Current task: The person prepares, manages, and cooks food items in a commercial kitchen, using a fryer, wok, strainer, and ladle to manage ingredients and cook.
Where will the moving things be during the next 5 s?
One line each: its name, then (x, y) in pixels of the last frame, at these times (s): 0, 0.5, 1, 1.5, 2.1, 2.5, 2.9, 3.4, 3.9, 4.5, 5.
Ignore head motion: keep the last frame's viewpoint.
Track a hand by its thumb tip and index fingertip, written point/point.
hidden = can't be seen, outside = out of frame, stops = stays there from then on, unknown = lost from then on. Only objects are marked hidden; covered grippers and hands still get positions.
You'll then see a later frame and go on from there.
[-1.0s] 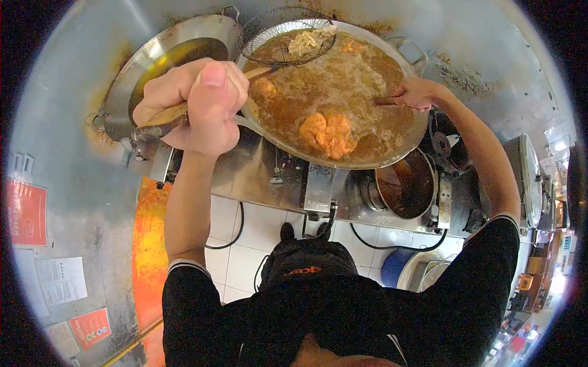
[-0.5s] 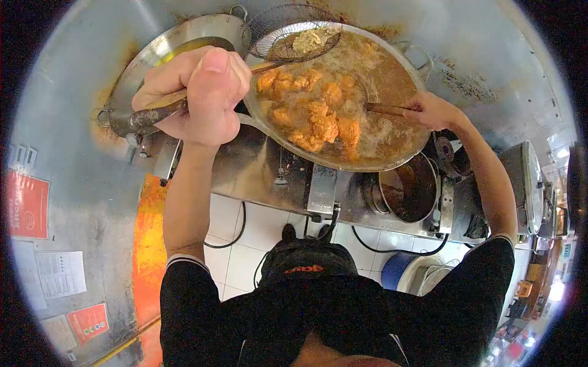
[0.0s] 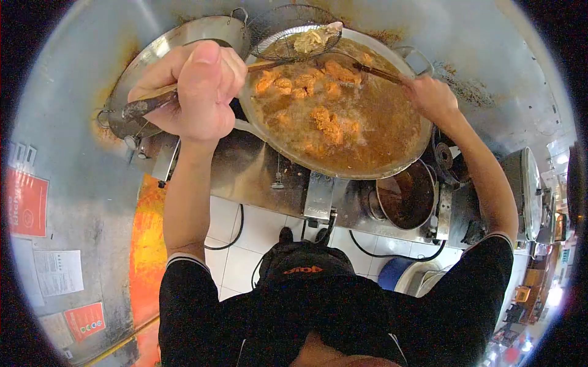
wire spider strainer with wooden handle: (266, 65) (291, 50) (295, 58) (289, 73) (276, 78) (277, 77) (268, 73) (265, 62) (280, 69) (356, 128) (371, 153)
fine mesh skimmer with dark wooden handle: (369, 70) (366, 41) (377, 70) (397, 114) (367, 104) (360, 83) (379, 66) (366, 22) (389, 71) (411, 68) (439, 92)
pale battered chicken piece: (314, 39) (335, 26) (342, 34) (343, 48) (335, 52) (336, 50) (330, 43) (323, 31) (334, 40) (410, 111) (417, 140)
clump of golden fried chicken: (327, 124) (357, 111) (357, 111) (336, 128) (293, 108) (302, 106) (321, 82) stops
left hand: (200, 50)/(204, 93) (192, 41)/(200, 90) (190, 47)/(199, 101) (175, 70)/(190, 118) (171, 74)/(188, 123) (179, 69)/(191, 121) (157, 71)/(175, 121) (150, 70)/(170, 118) (186, 76)/(193, 120) (294, 159)/(252, 187) (363, 188)/(330, 203)
right hand: (412, 90)/(406, 78) (397, 47)/(390, 38) (399, 68)/(398, 66) (419, 115)/(416, 112) (398, 109)/(394, 101) (385, 95)/(374, 82) (410, 69)/(410, 66) (393, 26)/(388, 22) (405, 69)/(409, 67) (441, 82)/(433, 74) (467, 129)/(464, 115)

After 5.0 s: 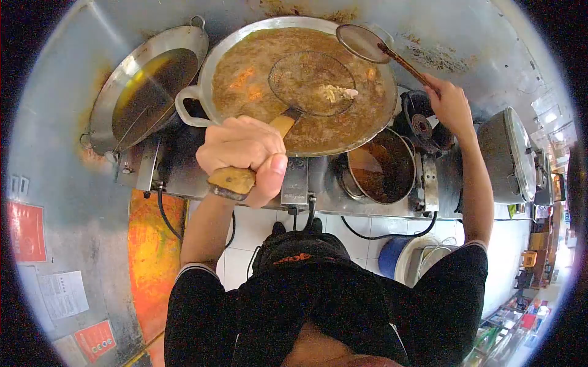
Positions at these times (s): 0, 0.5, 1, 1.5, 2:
wire spider strainer with wooden handle: (288, 117) (303, 102) (310, 116) (318, 118) (323, 129)
fine mesh skimmer with dark wooden handle: (393, 56) (415, 91) (427, 140) (410, 166) (395, 173)
pale battered chicken piece: (337, 94) (348, 82) (361, 95) hidden hidden
left hand: (283, 151)/(259, 174) (313, 146)/(287, 156) (310, 190)/(291, 186) (326, 187)/(310, 187) (336, 210)/(320, 209)
right hand: (429, 88)/(424, 75) (430, 142)/(433, 128) (416, 193)/(421, 181) (399, 213)/(404, 203) (388, 216)/(392, 205)

